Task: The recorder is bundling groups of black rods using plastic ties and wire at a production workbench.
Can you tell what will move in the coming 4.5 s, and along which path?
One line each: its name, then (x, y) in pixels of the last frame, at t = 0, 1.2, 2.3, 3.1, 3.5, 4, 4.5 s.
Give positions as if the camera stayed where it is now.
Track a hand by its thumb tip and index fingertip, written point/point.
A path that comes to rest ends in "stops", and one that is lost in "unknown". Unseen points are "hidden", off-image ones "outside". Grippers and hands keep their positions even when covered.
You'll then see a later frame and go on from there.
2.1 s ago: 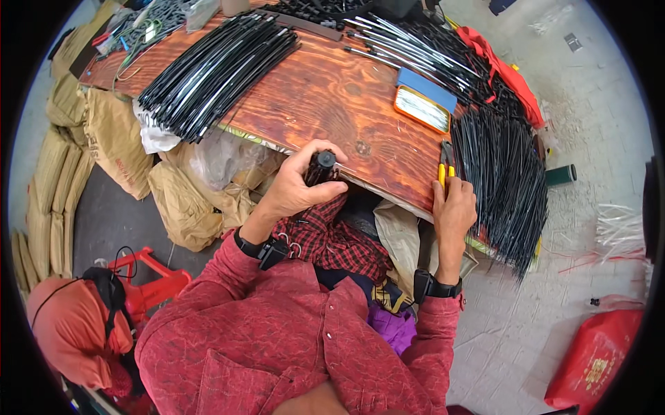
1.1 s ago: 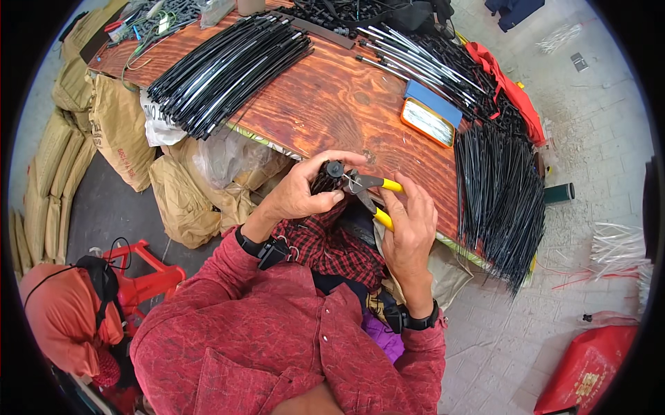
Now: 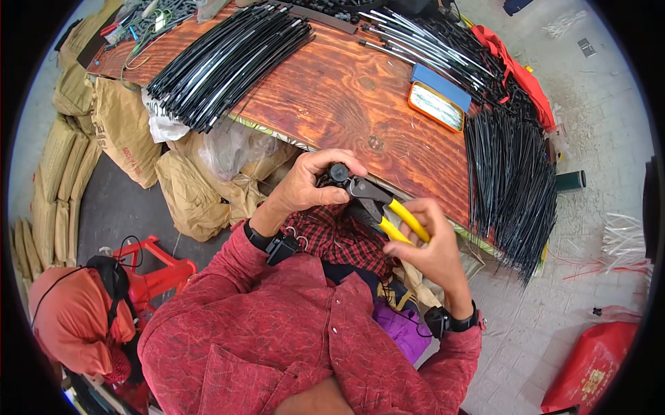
yellow-handled cutting pliers: (384, 210) (368, 220) (363, 207) (395, 223) (399, 225) (402, 201) (376, 192)
bundle of black rods with capped shaft: (332, 181) (338, 180) (326, 175) (347, 187) (350, 194) (330, 172) (324, 171)
left hand: (349, 205)/(363, 174) (341, 202)/(366, 177) (327, 183)/(358, 166) (355, 201)/(373, 179) (360, 211)/(379, 195) (337, 165)/(369, 151) (319, 151)/(358, 140)
right hand: (386, 241)/(401, 221) (404, 219)/(364, 259) (389, 217)/(357, 242) (417, 233)/(403, 249) (417, 236)/(415, 254) (421, 210)/(402, 235) (395, 204)/(383, 225)

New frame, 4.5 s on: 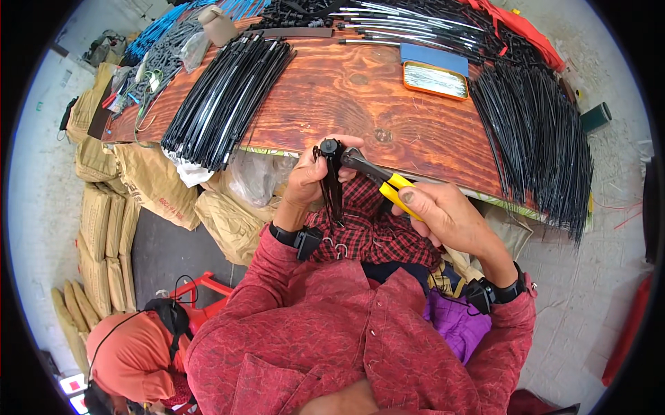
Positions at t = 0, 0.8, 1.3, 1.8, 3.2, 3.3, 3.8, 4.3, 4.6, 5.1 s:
yellow-handled cutting pliers: (389, 185) (435, 143) (440, 146) stops
bundle of black rods with capped shaft: (331, 178) (299, 176) (351, 251) (382, 235) (354, 185) (351, 185) (340, 190) (329, 191) stops
left hand: (319, 161)/(358, 139) (230, 129)/(254, 104) (288, 162)/(306, 157) (332, 212)/(348, 231) (356, 189)/(350, 162) (349, 187)/(345, 165) (337, 192)/(339, 175) (329, 195)/(332, 181) (328, 196)/(330, 188) (319, 190)/(324, 179)
right hand: (405, 193)/(404, 216) (440, 158)/(456, 147) (346, 270)/(353, 229) (367, 236)/(363, 223) (346, 194)/(359, 178) (346, 196)/(356, 178) (348, 200)/(356, 189) (335, 205)/(338, 192) (337, 203)/(339, 191) (331, 205)/(334, 194)

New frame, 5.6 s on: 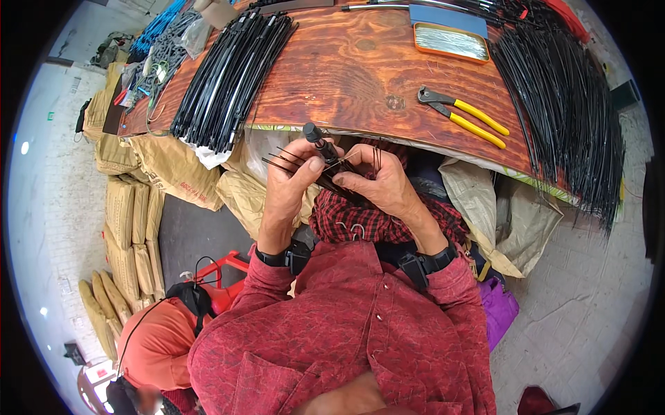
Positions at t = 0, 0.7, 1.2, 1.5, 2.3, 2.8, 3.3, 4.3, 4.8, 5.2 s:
left hand: (321, 162)/(326, 142) (317, 160)/(327, 141) (317, 156)/(326, 141) (322, 156)/(330, 143) (332, 175)/(333, 143) (336, 170)/(334, 143) (335, 160)/(331, 134) (330, 163)/(323, 138) (324, 170)/(325, 143) (324, 181)/(330, 153)
right hand: (336, 179)/(342, 170) (341, 178)/(340, 161) (339, 175)/(351, 168) (342, 174)/(354, 165) (350, 169)/(356, 167) (350, 168)/(359, 169) (350, 165)/(351, 160) (341, 162)/(345, 163) (339, 167)/(346, 170) (340, 174)/(345, 170)

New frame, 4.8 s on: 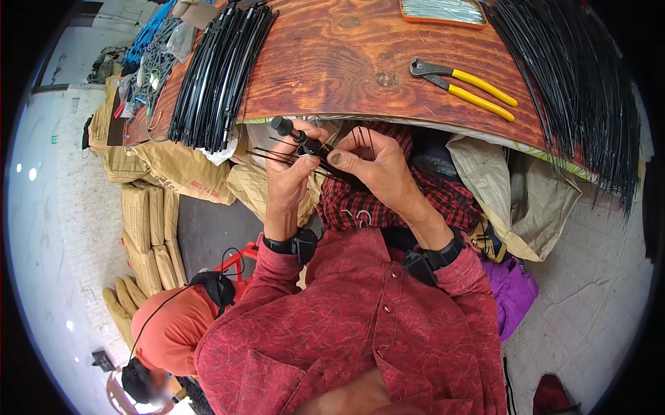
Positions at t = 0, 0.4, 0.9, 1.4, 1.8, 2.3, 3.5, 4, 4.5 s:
bundle of black rods with capped shaft: (324, 158) (324, 163) (333, 151) (365, 141) (367, 140) (371, 143) (372, 146) stops
left hand: (315, 160)/(315, 131) (315, 172)/(320, 141) (331, 157)/(330, 128) (346, 142)/(358, 108) (360, 149)/(361, 115) (364, 149)/(365, 127) (365, 152)/(364, 128) (371, 149)/(370, 119) (363, 152)/(367, 122)
right hand: (331, 155)/(340, 157) (332, 162)/(338, 158) (341, 160)/(348, 147) (372, 147)/(372, 128) (372, 149)/(371, 129) (376, 154)/(378, 136) (375, 153)/(377, 138) (381, 155)/(382, 139) (387, 152)/(381, 131)

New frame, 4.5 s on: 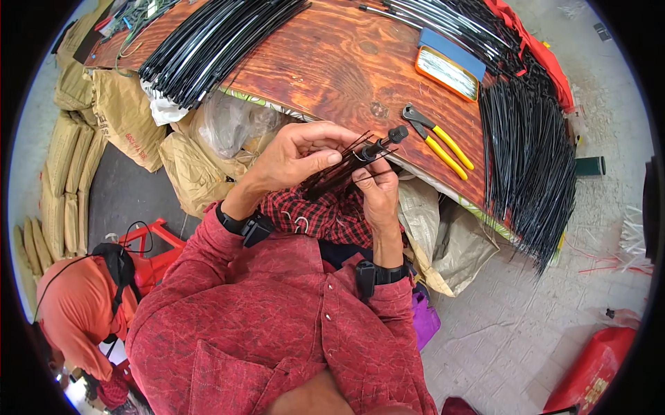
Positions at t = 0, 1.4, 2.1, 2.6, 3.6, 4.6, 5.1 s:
bundle of black rods with capped shaft: (349, 166) (349, 162) (346, 160) (347, 159) (346, 158) (332, 160) (321, 149)
left hand: (344, 165)/(357, 140) (346, 162)/(359, 143) (341, 157)/(349, 134) (344, 157)/(357, 130) (344, 159)/(350, 130) (325, 157)/(346, 122) (321, 151)/(331, 125)
right hand: (356, 172)/(353, 151) (349, 167)/(348, 151) (345, 165)/(345, 148) (346, 165)/(346, 149) (346, 165)/(345, 149) (339, 167)/(323, 139) (373, 151)/(335, 141)

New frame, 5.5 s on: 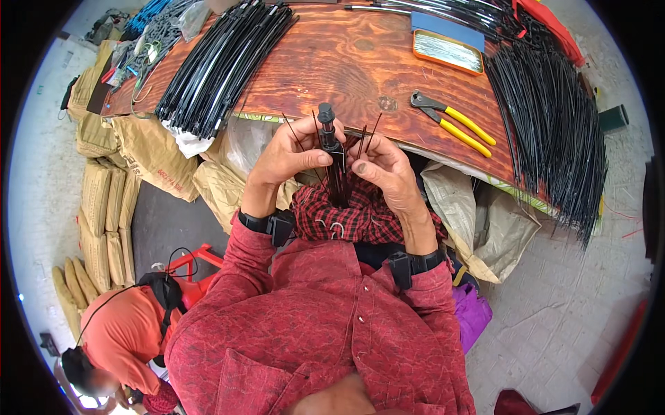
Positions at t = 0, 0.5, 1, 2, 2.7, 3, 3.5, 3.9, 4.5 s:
left hand: (330, 164)/(339, 137) (335, 168)/(345, 143) (331, 169)/(341, 144) (333, 168)/(337, 140) (348, 159)/(342, 130) (351, 155)/(340, 132) (351, 151)/(341, 130) (348, 151)/(339, 131) (347, 156)/(339, 137)
right hand: (357, 164)/(353, 152) (351, 162)/(352, 158) (347, 165)/(350, 165) (347, 164)/(350, 162) (363, 160)/(380, 130) (366, 160)/(374, 152) (362, 153)/(364, 145) (364, 148)/(365, 145) (352, 158)/(357, 158)

